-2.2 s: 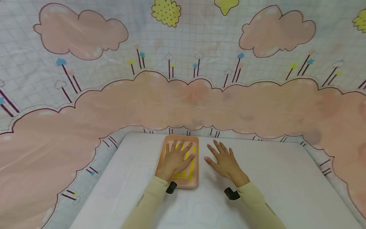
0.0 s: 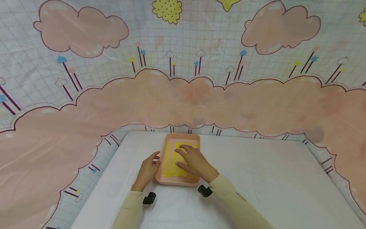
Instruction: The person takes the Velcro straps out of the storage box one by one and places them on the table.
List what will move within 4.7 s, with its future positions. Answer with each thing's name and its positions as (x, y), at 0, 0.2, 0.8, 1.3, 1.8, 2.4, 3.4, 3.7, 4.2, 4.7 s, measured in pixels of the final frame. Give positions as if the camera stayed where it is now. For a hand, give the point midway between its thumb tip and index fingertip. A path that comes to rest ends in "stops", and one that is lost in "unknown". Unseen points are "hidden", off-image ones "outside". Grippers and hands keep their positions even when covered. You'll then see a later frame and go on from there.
yellow Velcro strap: (166, 159) (166, 159) (166, 159) (166, 159) (166, 160) (166, 161) (163, 159) (162, 158) (164, 154) (171, 149)
right hand: (172, 157) (169, 157) (163, 157) (161, 158) (161, 160) (161, 162) (159, 160) (160, 156) (163, 152) (170, 150)

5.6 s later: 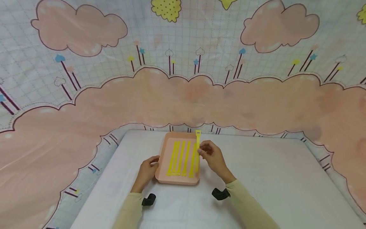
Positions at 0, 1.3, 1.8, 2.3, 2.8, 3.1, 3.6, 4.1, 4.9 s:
yellow Velcro strap: (198, 151) (210, 160) stops
right hand: (195, 148) (207, 155) (205, 154) (206, 155) (207, 153) (206, 152) (200, 151) (193, 150) (174, 150)

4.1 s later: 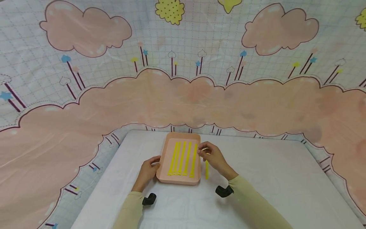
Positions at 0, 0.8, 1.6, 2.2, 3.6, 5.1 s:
right hand: (194, 150) (175, 150) (165, 156) (166, 156) (168, 159) (167, 155)

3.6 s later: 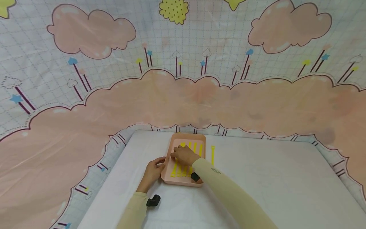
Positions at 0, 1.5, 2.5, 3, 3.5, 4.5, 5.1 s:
yellow Velcro strap: (177, 162) (175, 158) (176, 156) (180, 151) (185, 150) (196, 153) (207, 153)
right hand: (173, 160) (171, 155) (174, 154) (177, 150) (182, 147) (194, 147) (205, 146)

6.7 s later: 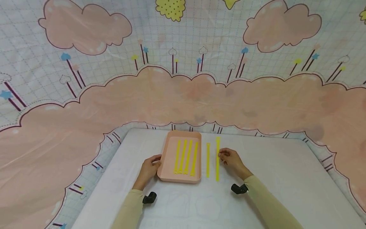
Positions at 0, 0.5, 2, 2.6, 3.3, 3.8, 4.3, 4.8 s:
right hand: (215, 153) (215, 154) (215, 155) (213, 153) (207, 153) (198, 154) (189, 154) (182, 154)

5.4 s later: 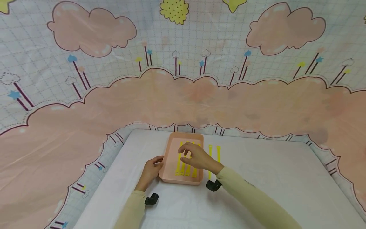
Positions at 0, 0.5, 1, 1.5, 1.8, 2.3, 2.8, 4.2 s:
yellow Velcro strap: (179, 158) (179, 158) (179, 158) (179, 158) (179, 160) (179, 161) (177, 157) (187, 149)
right hand: (176, 156) (172, 153) (174, 157) (174, 161) (174, 162) (174, 163) (173, 159) (183, 142)

